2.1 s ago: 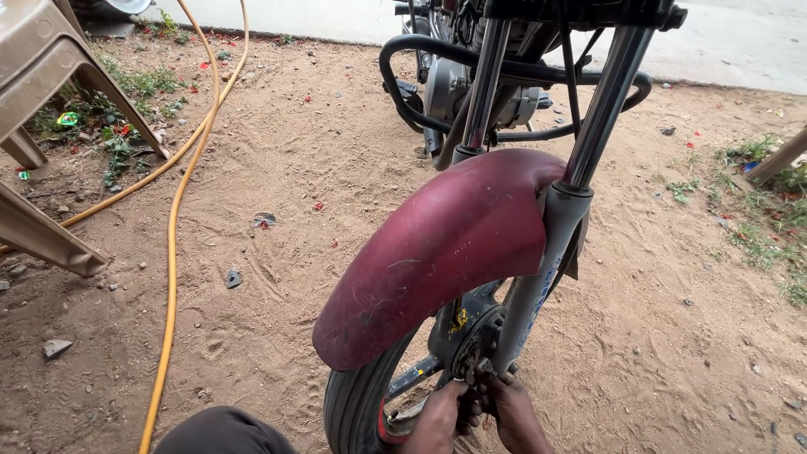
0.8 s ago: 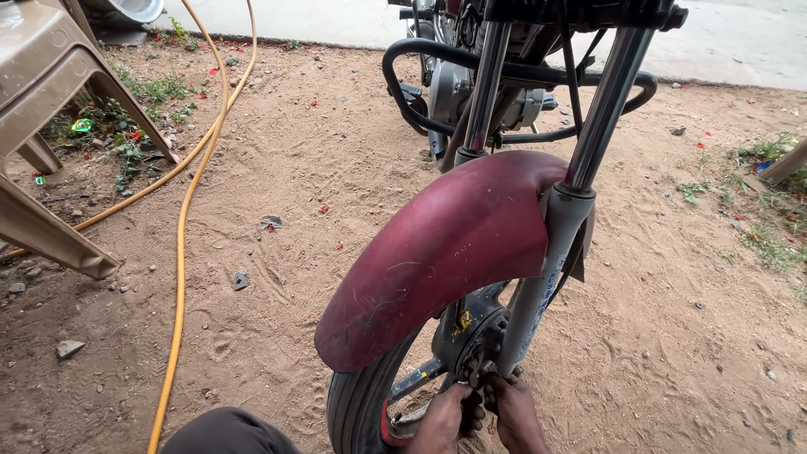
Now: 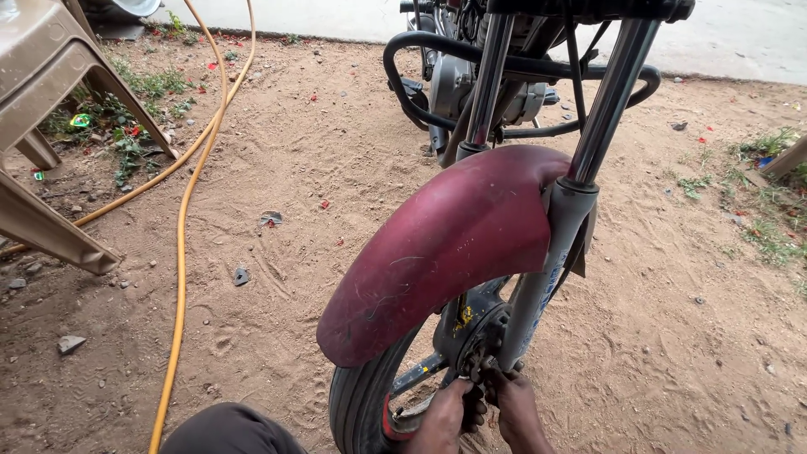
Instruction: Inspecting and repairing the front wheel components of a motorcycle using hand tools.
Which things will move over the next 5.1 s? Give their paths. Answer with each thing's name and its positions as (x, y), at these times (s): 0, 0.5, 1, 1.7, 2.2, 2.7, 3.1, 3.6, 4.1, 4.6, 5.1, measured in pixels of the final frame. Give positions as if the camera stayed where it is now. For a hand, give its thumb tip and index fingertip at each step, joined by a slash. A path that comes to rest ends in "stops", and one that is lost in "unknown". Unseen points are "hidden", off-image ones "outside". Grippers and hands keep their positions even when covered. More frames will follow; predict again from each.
right hand: (488, 369)/(485, 374) (495, 367)/(492, 368) (498, 366)/(492, 365) (501, 370)/(494, 364) (503, 371)/(496, 366) (512, 372)/(503, 368) (512, 373)/(499, 373) (510, 373)/(497, 375) (508, 373)/(496, 375) (505, 372)/(494, 377) (503, 367)/(492, 377)

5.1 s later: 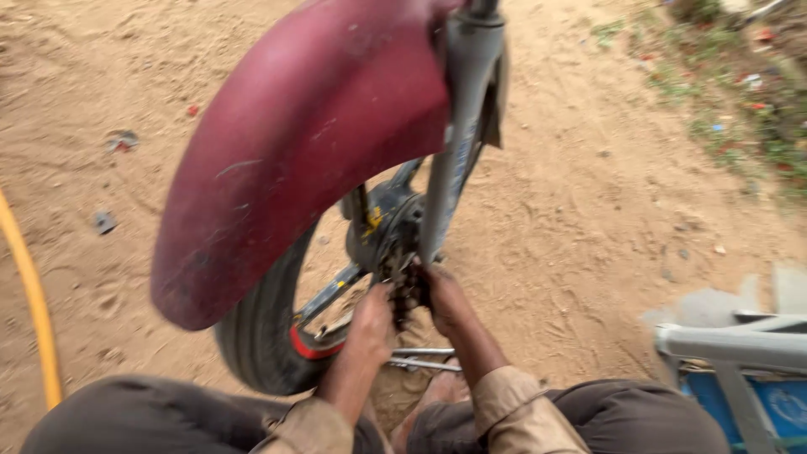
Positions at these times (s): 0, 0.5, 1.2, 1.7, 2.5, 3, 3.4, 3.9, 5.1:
left hand: (390, 285)/(405, 291) (387, 285)/(397, 290) (388, 285)/(392, 296) (396, 288)/(395, 286) (395, 288)/(389, 293) (390, 290)/(379, 290) (387, 294)/(385, 289) (387, 282)/(395, 281) (401, 321)/(405, 324)
right hand: (419, 260)/(411, 272) (415, 263)/(409, 274) (414, 263)/(407, 273) (417, 263)/(409, 275) (419, 262)/(411, 272) (412, 260)/(405, 271) (417, 255)/(409, 263) (417, 257)/(410, 264) (450, 255)/(426, 261)

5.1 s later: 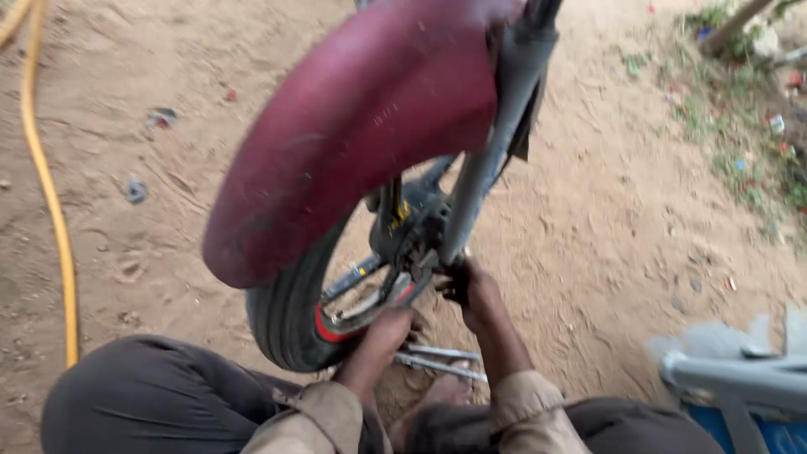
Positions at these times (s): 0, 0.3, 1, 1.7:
left hand: (412, 314)/(415, 318) (402, 333)/(404, 324) (401, 349)/(400, 341) (394, 358)/(392, 356)
right hand: (469, 254)/(445, 257) (438, 327)/(442, 324) (412, 357)/(409, 337) (413, 356)/(412, 348)

